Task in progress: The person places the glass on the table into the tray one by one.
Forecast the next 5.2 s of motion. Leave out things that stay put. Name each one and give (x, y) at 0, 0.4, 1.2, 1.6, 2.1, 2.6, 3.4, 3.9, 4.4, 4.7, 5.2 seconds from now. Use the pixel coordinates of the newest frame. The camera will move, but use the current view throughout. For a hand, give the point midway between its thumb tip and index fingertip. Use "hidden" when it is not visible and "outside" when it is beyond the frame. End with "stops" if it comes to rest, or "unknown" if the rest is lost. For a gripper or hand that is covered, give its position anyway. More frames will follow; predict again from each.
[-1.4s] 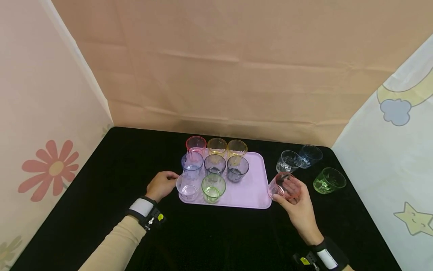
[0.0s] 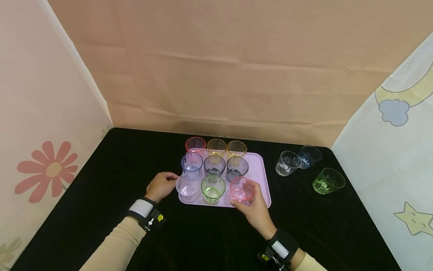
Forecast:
right hand: (242, 192) (240, 194) (241, 195) (257, 199) (302, 206) (340, 203) (352, 191) (342, 182) stops

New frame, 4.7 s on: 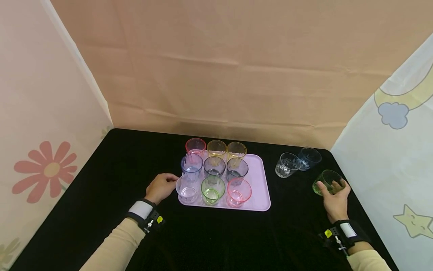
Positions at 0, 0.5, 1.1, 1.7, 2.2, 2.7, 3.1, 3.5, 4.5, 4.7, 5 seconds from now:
green glass: (328, 183) (328, 183) (322, 182) (298, 177) (275, 173) (261, 167) (259, 164) (258, 161) (256, 157) stops
right hand: (340, 182) (338, 183) (332, 180) (305, 175) (279, 171) (266, 167) (263, 165) (262, 162) (260, 157) stops

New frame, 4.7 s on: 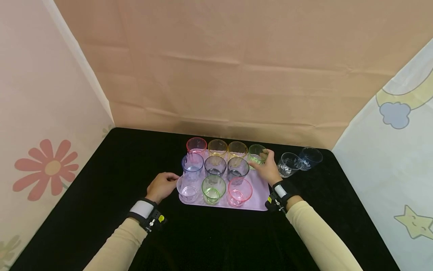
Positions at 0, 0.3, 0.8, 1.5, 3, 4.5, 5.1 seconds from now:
right hand: (261, 156) (261, 156) (265, 155) (275, 167) (300, 166) (296, 161) (292, 164)

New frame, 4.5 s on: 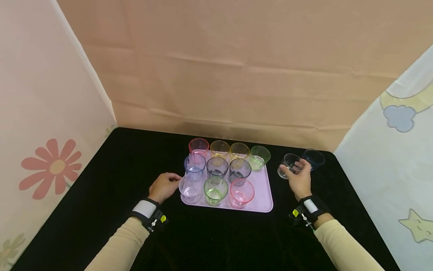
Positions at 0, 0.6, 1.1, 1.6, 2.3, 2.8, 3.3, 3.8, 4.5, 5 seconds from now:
clear glass: (290, 166) (286, 169) (281, 177) (271, 181) (263, 181) (262, 176) stops
right hand: (298, 163) (294, 165) (286, 175) (273, 180) (265, 179) (265, 175) (265, 174) (265, 175) (267, 175) (274, 178)

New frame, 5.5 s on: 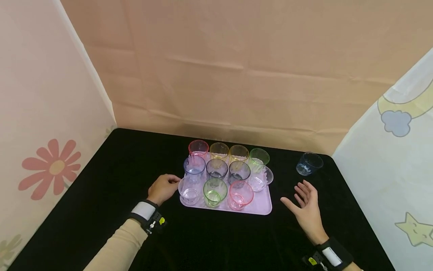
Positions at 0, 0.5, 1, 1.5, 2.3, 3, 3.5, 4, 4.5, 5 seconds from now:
blue glass: (309, 164) (309, 164) (309, 164) (309, 165) (307, 165) (301, 168) (299, 182) (289, 197) (275, 199) (269, 198)
right hand: (299, 189) (327, 180) (326, 165) (323, 160) (317, 159) (311, 163) (306, 179) (296, 195) (280, 198) (272, 199)

